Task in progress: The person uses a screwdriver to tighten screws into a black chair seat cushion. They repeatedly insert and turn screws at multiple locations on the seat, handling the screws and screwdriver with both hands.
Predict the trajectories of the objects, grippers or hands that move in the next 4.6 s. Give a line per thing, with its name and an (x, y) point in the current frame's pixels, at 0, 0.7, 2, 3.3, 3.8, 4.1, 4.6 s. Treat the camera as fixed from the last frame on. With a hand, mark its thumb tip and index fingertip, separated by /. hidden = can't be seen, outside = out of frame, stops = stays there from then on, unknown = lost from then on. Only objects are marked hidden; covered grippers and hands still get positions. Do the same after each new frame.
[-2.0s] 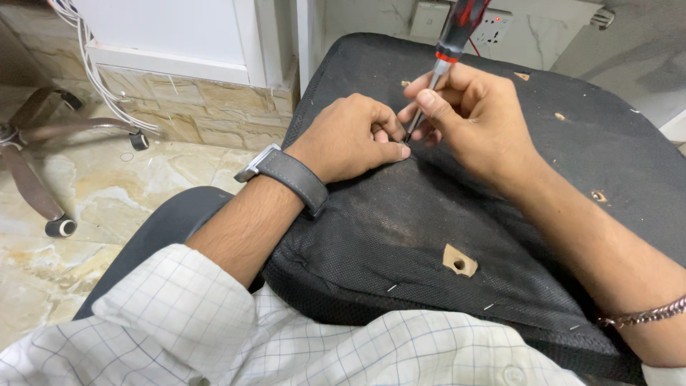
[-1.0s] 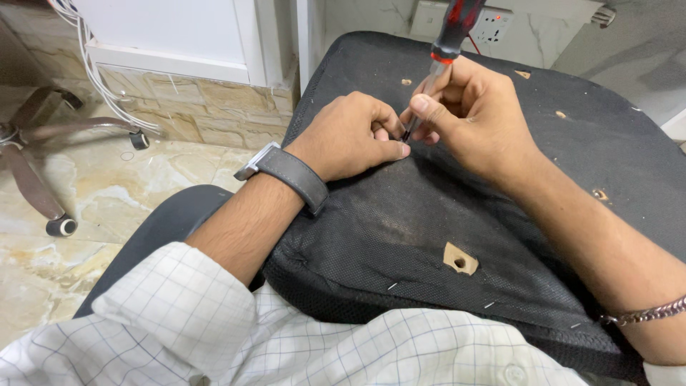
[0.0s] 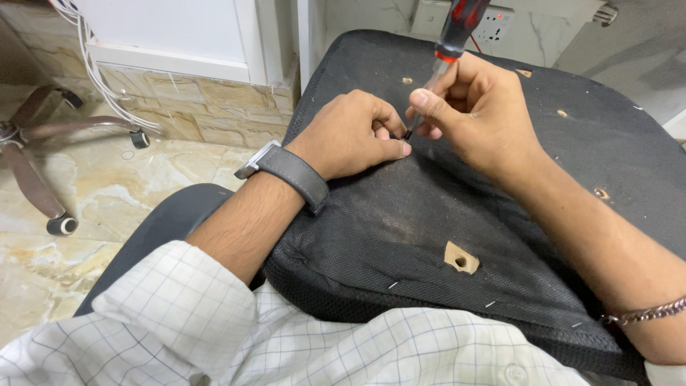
right hand: (418, 92)/(426, 96) (434, 81)/(421, 90) (424, 87)/(423, 86) (427, 89)/(416, 88) (426, 88)/(413, 84) (425, 89)/(419, 95) (417, 95)/(420, 89)

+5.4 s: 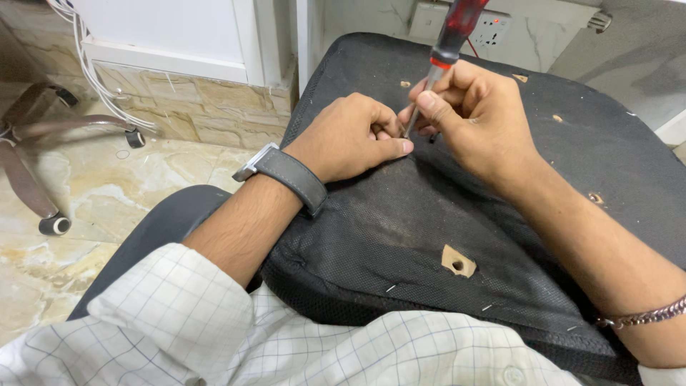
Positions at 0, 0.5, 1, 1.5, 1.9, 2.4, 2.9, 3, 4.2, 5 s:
red and black screwdriver: (441, 63) (440, 64) (438, 64) (444, 64) (457, 78) (446, 68) (441, 74) stops
left hand: (408, 152)/(389, 152) (409, 151)/(391, 149) (410, 150)/(392, 150) (407, 151)/(391, 149) (408, 155)/(396, 151) (401, 149)/(396, 144) (405, 152)/(397, 149) (407, 151)/(398, 148) (413, 148)/(404, 148) (411, 149)/(391, 153)
right hand: (422, 94)/(419, 99) (424, 87)/(416, 90) (423, 89)/(412, 88) (416, 95)/(417, 97) (417, 103)/(425, 107) (423, 95)/(409, 85) (410, 100)/(425, 105) (411, 102)/(427, 102) (409, 98)/(424, 105) (421, 97)/(407, 98)

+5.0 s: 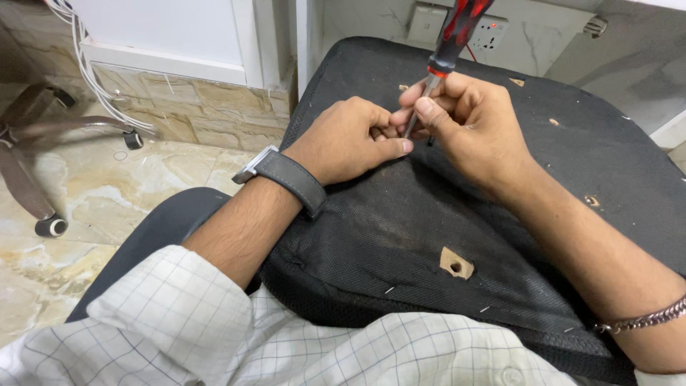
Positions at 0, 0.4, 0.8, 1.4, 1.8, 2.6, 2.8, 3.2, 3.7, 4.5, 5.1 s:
red and black screwdriver: (437, 72) (437, 71) (441, 75) (441, 71) (428, 72) (435, 79) (437, 77) (434, 73) (419, 82) stops
left hand: (410, 151)/(390, 155) (409, 149)/(382, 159) (407, 153)/(385, 156) (409, 148)/(390, 156) (408, 149)/(392, 151) (406, 152)/(390, 153) (409, 150)/(396, 150) (406, 148)/(393, 147) (402, 150)/(396, 145) (402, 154)/(383, 154) (396, 158)/(380, 154)
right hand: (420, 99)/(406, 100) (422, 98)/(408, 100) (416, 101)/(412, 102) (416, 104)/(417, 108) (415, 101)/(411, 105) (413, 109)/(412, 109) (419, 103)/(402, 99) (415, 105)/(400, 107) (401, 114)/(401, 117) (410, 102)/(400, 102) (410, 105)/(402, 110)

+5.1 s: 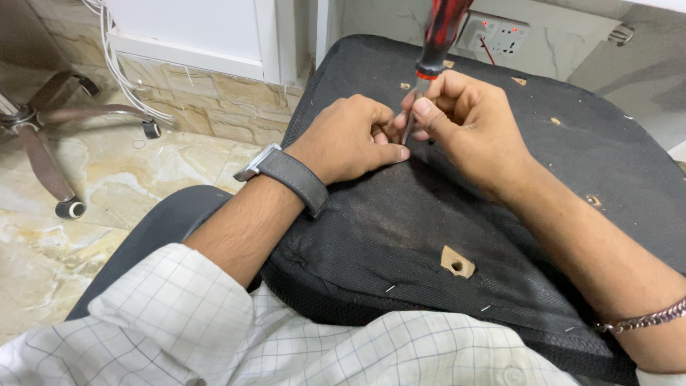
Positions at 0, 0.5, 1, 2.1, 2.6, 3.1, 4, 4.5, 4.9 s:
red and black screwdriver: (427, 75) (432, 77) (426, 72) (433, 75) (437, 79) (438, 78) (435, 77) (436, 77) (450, 65)
left hand: (402, 156)/(387, 152) (403, 157)/(390, 150) (404, 156)/(391, 149) (404, 156)/(386, 154) (401, 155)/(384, 154) (403, 156)/(389, 152) (400, 156)/(387, 152) (401, 158)/(384, 154) (413, 161)/(395, 136)
right hand: (419, 102)/(410, 108) (415, 103)/(413, 105) (419, 105)/(402, 106) (416, 105)/(409, 107) (412, 109)/(414, 102) (415, 100)/(417, 103) (411, 109)/(400, 108) (411, 110)/(408, 111) (426, 89)/(424, 93)

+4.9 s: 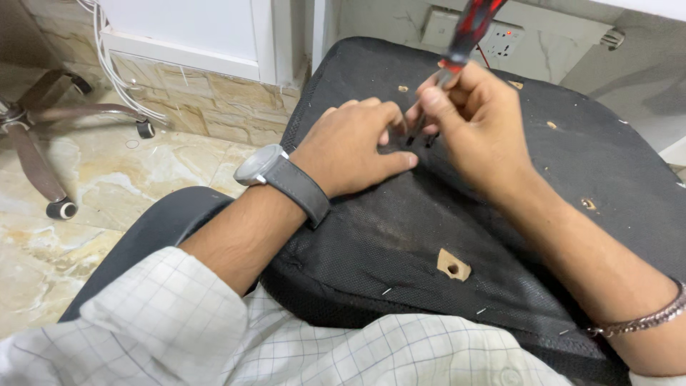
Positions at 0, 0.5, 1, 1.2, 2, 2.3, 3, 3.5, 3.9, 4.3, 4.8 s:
red and black screwdriver: (451, 66) (568, 103) (574, 124) (576, 122) (599, 126) (600, 120) (577, 113) (610, 124) (596, 125) (594, 119) (585, 116)
black screw: (411, 139) hidden hidden hidden hidden hidden hidden hidden (419, 191) (441, 237) hidden
left hand: (413, 162)/(395, 137) (542, 213)/(533, 163) (502, 187)/(504, 182) (481, 206)/(484, 197) (471, 239)/(460, 230) (519, 262)/(500, 237) (486, 221)/(483, 213) (458, 181)/(444, 165) (429, 199)/(451, 190) (429, 203)/(445, 191) (450, 216)/(441, 211)
right hand: (427, 90)/(425, 93) (570, 125)/(552, 140) (576, 143)/(557, 158) (576, 141)/(560, 154) (592, 127)/(582, 152) (584, 125)/(579, 153) (546, 130)/(546, 152) (576, 140)/(575, 160) (568, 153)/(564, 168) (562, 150)/(559, 164) (554, 148)/(551, 166)

